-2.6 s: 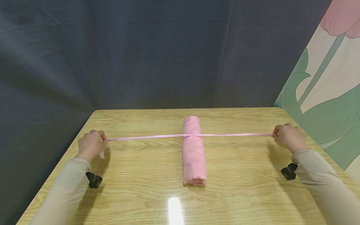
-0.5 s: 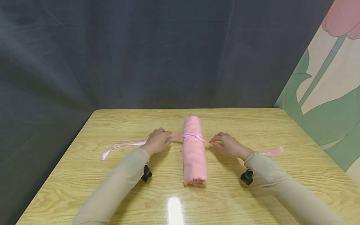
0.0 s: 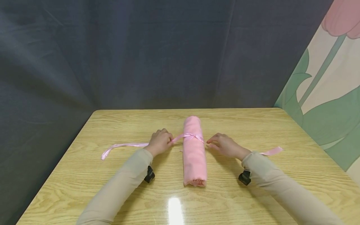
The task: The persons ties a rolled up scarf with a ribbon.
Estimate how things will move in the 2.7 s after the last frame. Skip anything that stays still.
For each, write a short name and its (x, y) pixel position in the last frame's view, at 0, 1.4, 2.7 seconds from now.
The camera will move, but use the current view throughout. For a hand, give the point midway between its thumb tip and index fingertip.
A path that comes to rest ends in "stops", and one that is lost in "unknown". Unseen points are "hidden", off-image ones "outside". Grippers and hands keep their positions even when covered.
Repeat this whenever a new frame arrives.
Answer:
left hand: (177, 143) (170, 138) unknown
right hand: (212, 145) (221, 137) unknown

